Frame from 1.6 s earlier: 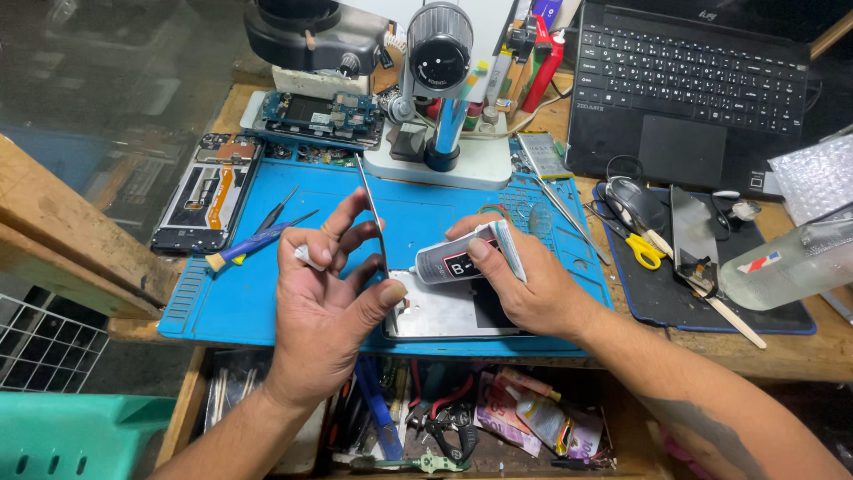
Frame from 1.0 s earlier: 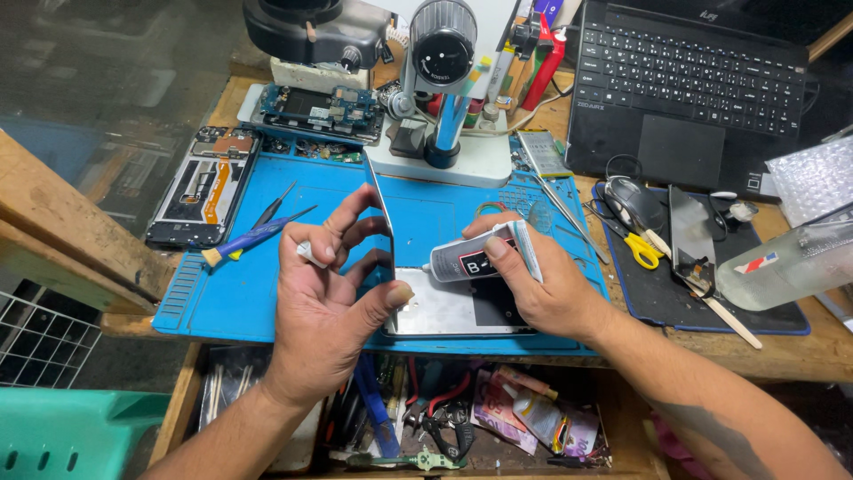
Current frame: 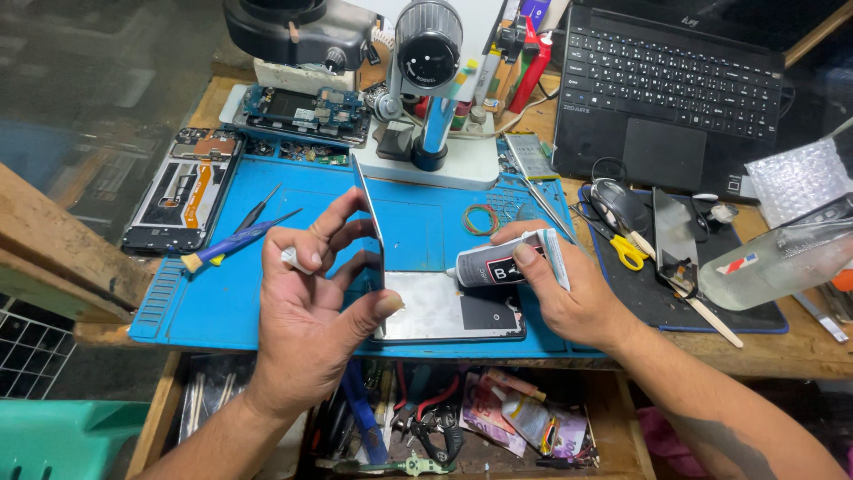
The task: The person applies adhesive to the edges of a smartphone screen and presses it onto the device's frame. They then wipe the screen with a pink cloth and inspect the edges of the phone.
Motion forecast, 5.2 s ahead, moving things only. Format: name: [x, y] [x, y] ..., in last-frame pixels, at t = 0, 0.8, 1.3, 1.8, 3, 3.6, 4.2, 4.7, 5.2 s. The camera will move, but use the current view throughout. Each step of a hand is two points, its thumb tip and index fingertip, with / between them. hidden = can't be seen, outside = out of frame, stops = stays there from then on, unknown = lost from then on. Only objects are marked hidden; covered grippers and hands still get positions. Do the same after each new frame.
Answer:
B-7000 glue tube: [509, 264] [542, 264] [561, 265] [575, 268] [588, 279] [593, 282] [608, 270] [460, 309] [453, 305]
black smartphone screen panel: [371, 229] [372, 225] [371, 222] [370, 222] [368, 222] [366, 221] [383, 218] [391, 221] [376, 214]
small white glue cap: [291, 256] [293, 255] [295, 253] [294, 254] [297, 255] [295, 254] [308, 243] [307, 239] [296, 234]
left hand: [392, 301]/[320, 260] [394, 303]/[321, 258] [395, 305]/[324, 257] [395, 303]/[324, 257] [395, 301]/[324, 258] [393, 301]/[321, 258] [401, 303]/[334, 253] [383, 302]/[331, 253] [370, 293]/[322, 248]
right hand: [521, 249]/[499, 243] [555, 250]/[533, 241] [578, 252]/[555, 247] [592, 254]/[568, 248] [606, 265]/[578, 258] [612, 268]/[582, 261] [631, 253]/[600, 239] [473, 296]/[443, 285] [463, 288]/[438, 285]

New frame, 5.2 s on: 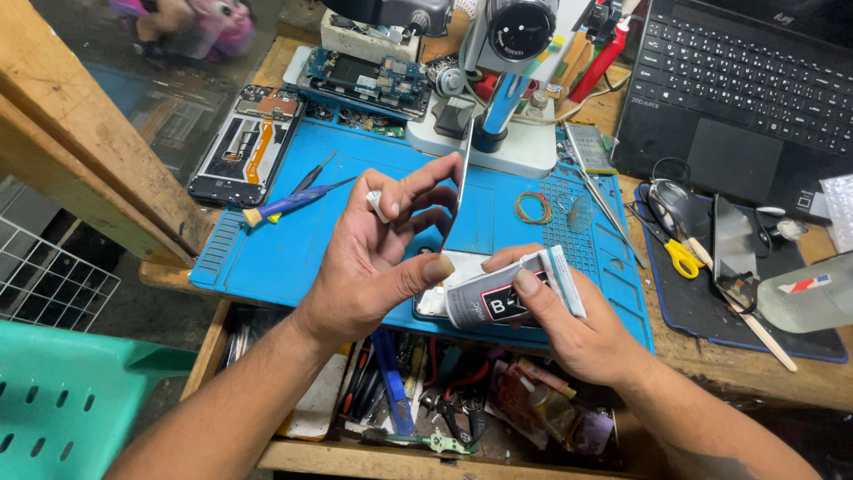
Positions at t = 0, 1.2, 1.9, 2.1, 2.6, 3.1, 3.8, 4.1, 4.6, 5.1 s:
B-7000 glue tube: [509, 293] [516, 298] [558, 305] [572, 311] [606, 316] [626, 322] [652, 313] [663, 307] [658, 299] [656, 285]
black smartphone screen panel: [457, 189] [464, 194] [474, 197] [475, 200] [472, 206] [472, 210] [470, 207] [471, 211] [469, 214] [485, 217]
small white glue cap: [375, 200] [376, 203] [390, 206] [394, 209] [399, 210] [404, 212] [411, 212] [416, 214] [416, 217] [425, 217]
left hand: [443, 269]/[396, 217] [446, 278]/[396, 220] [458, 282]/[406, 224] [462, 286]/[411, 226] [465, 287]/[416, 224] [468, 291]/[419, 226] [471, 292]/[422, 226] [476, 294]/[427, 229] [478, 297]/[429, 232] [485, 300]/[437, 233]
right hand: [524, 277]/[494, 271] [531, 280]/[498, 280] [575, 287]/[543, 285] [587, 290]/[555, 289] [624, 297]/[586, 298] [644, 301]/[605, 304] [668, 293]/[630, 295] [672, 285]/[633, 293] [668, 273]/[631, 282] [666, 263]/[633, 272]

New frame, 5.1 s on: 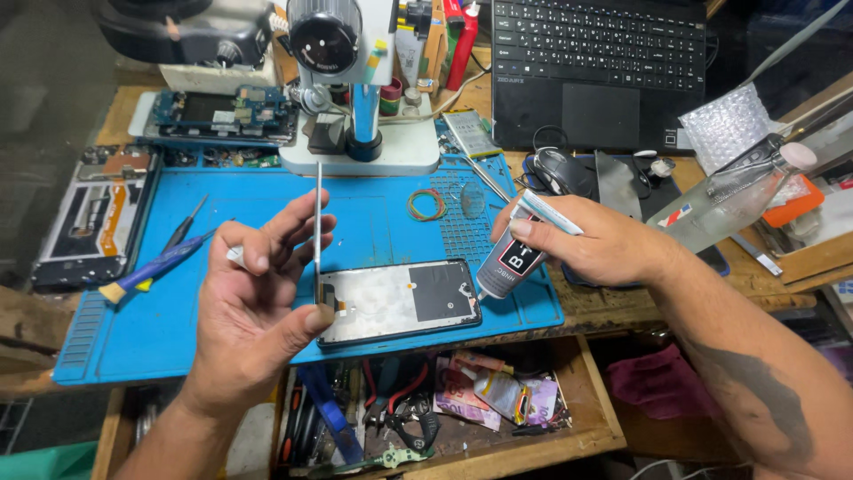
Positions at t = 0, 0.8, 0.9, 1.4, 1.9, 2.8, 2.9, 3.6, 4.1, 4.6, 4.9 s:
B-7000 glue tube: [520, 248] [636, 253] [638, 251] [722, 267] [578, 397] [467, 421] [468, 434] [471, 447] [474, 441] [478, 434] [468, 441]
black smartphone screen panel: [319, 233] [466, 286] [464, 291] [460, 295] [438, 293] stops
small white glue cap: [236, 255] [464, 258] [465, 264] [468, 300] [472, 350] hidden hidden hidden hidden hidden hidden
left hand: [323, 317]/[264, 265] [485, 328]/[474, 259] [480, 335]/[464, 274] [497, 344]/[483, 237] [533, 432]/[506, 364] [472, 441]/[462, 407] [463, 435]/[486, 402] [511, 479]/[518, 435] [472, 459]/[464, 441] [456, 451]/[469, 401] [456, 449]/[472, 393]
right hand: [519, 226]/[502, 241] [682, 247]/[642, 224] [683, 244]/[643, 221] [790, 278]/[747, 241] [540, 432]/[584, 428] [526, 426]/[567, 344] [645, 424]/[669, 334] outside [617, 401]/[626, 369] [450, 450]/[450, 441] [479, 455]/[476, 442]

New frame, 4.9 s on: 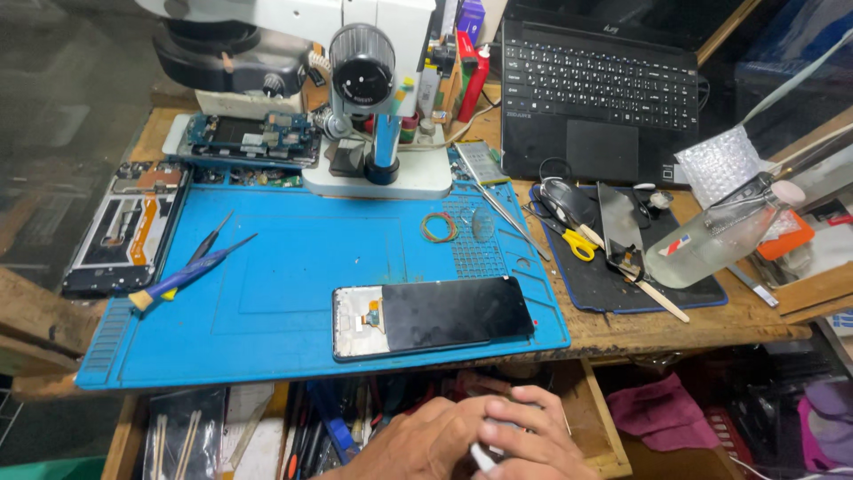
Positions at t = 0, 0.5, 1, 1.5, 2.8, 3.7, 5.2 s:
B-7000 glue tube: [485, 459] [443, 412] [433, 401] [439, 410] [458, 457] [433, 435] [480, 476]
small white glue cap: hidden hidden [473, 364] [469, 363] [493, 429] [428, 380] hidden
left hand: [473, 467]/[490, 411] [470, 430]/[466, 360] [453, 414]/[453, 351] [462, 425]/[462, 363] [474, 479]/[480, 381] [450, 464]/[404, 342] [463, 458]/[469, 443]
right hand: [495, 473]/[493, 460] [753, 378]/[783, 368] [485, 369]/[488, 347] [477, 373]/[481, 350] [522, 433]/[531, 385] [447, 478]/[432, 439] outside/[517, 479]

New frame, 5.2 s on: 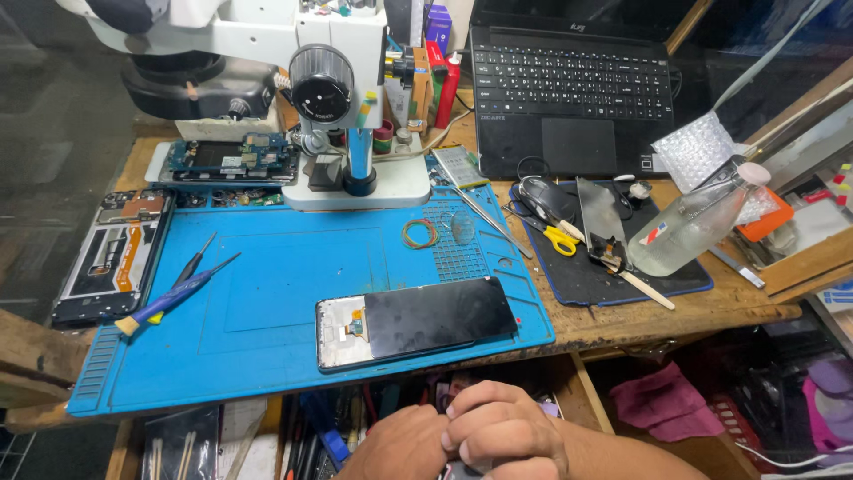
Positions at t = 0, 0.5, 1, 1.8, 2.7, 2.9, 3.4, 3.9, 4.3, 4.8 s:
B-7000 glue tube: [462, 472] [461, 468] [460, 463] hidden [518, 461] [505, 459] [494, 450] [496, 451] [495, 456] [480, 336]
small white glue cap: hidden hidden hidden hidden hidden hidden [548, 456] [553, 456] [533, 363] [510, 261]
left hand: [451, 456]/[456, 440] [447, 465]/[459, 464] [449, 461]/[467, 426] [437, 476]/[444, 460] [436, 472]/[427, 462] [441, 476]/[435, 466] [442, 468]/[439, 461] [442, 459]/[443, 445] [444, 455]/[440, 434] [442, 414]/[439, 360]
right hand: outside/[491, 471] [439, 468]/[443, 471] [480, 471]/[491, 464] [472, 465]/[464, 465] [442, 450]/[441, 434] [443, 453]/[441, 429] [440, 443]/[441, 424] [450, 442]/[450, 428] [456, 441]/[471, 428] [486, 359]/[457, 357]

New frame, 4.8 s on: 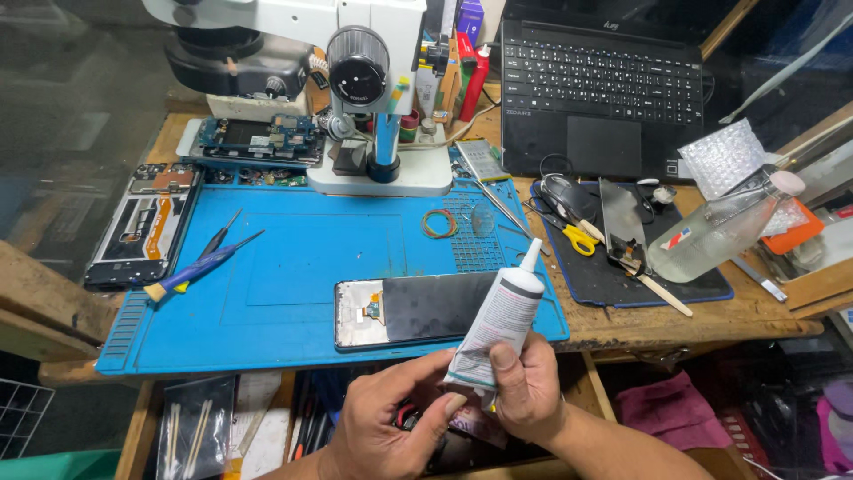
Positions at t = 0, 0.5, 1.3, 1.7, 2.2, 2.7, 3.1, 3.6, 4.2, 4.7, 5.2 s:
B-7000 glue tube: [496, 328] [490, 342] [574, 141] [485, 168] stops
black smartphone screen panel: [437, 308] [437, 308] [437, 308] [437, 308] [437, 308] [437, 308] [448, 305] [448, 304] [435, 297] [401, 302] [392, 302]
small white glue cap: [532, 255] [522, 277] [591, 56] [468, 129] stops
left hand: [453, 402]/[453, 349] [452, 400]/[441, 371] [452, 468]/[455, 465] [426, 478]/[423, 468] [348, 413]/[346, 388] [308, 292]/[303, 279] [311, 290]/[307, 277] [301, 285]/[300, 275] [284, 277]/[291, 267] [250, 290]/[278, 257] [252, 349]/[294, 290]
right hand: [499, 351]/[469, 348] [485, 377]/[461, 369] [576, 172]/[567, 190] [508, 170]/[526, 157] [491, 425]/[486, 387] [489, 377]/[483, 307] [481, 347]/[457, 276] [481, 340]/[456, 283] [468, 338]/[446, 281] [432, 342]/[410, 286] [430, 340]/[407, 286]

